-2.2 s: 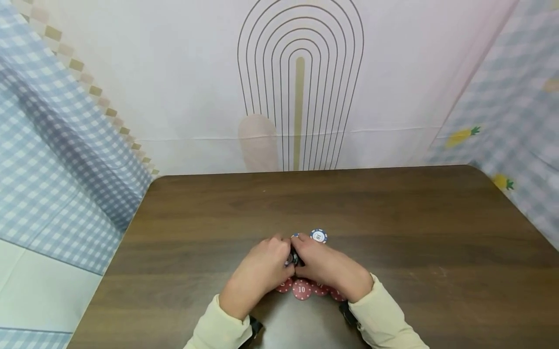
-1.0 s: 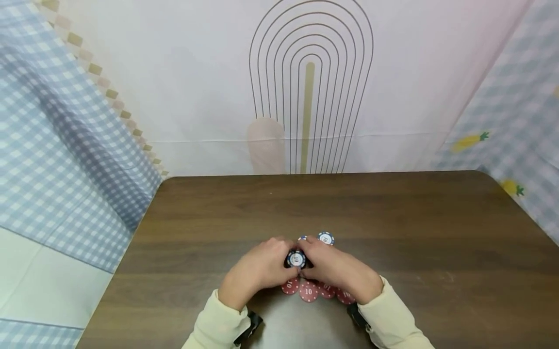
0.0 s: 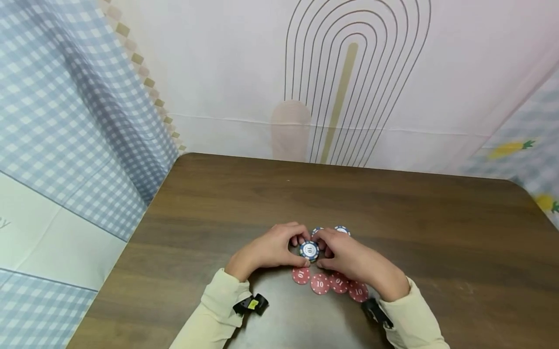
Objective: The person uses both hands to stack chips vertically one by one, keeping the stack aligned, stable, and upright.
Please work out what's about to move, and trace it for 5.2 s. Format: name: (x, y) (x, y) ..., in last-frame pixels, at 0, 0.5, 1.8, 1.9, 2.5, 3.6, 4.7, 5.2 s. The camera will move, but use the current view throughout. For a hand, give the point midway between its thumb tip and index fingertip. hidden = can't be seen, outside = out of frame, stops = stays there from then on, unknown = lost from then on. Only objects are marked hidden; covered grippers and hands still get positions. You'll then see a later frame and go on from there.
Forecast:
blue poker chip: (319, 233) (320, 236) (319, 239) (321, 240) (322, 237) (309, 248) stops
right hand: (317, 252) (321, 238) (321, 240) (323, 241) (324, 241) (311, 249) (335, 239) (337, 237)

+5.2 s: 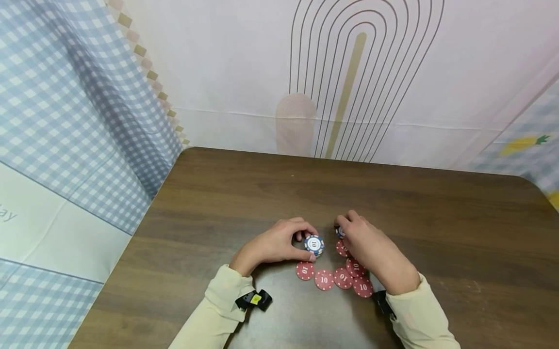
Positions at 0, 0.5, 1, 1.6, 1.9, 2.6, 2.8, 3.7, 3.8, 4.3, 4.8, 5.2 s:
blue poker chip: (341, 232) (341, 233) (333, 233) (305, 239) (302, 243) (306, 242) stops
right hand: (341, 233) (342, 235) (336, 232) (311, 235) (309, 239) (316, 236) (315, 236) (315, 237) (314, 237) (317, 238) stops

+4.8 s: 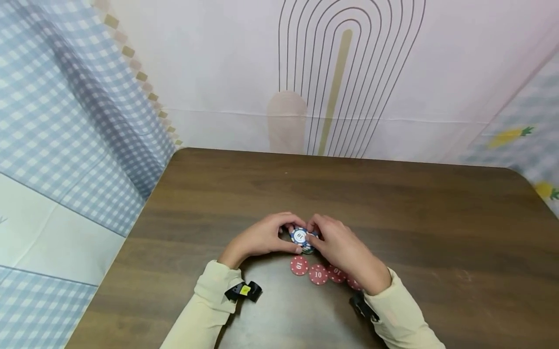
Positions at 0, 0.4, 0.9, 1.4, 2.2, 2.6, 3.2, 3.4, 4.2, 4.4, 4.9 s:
red poker chip: (331, 253) (331, 253) (331, 253) (331, 253) (328, 250) (331, 244) (306, 237) stops
right hand: (309, 234) (313, 233) (324, 227) (342, 233) (332, 252) (335, 247) (313, 241) (311, 243) (322, 236) (341, 245) (343, 256)

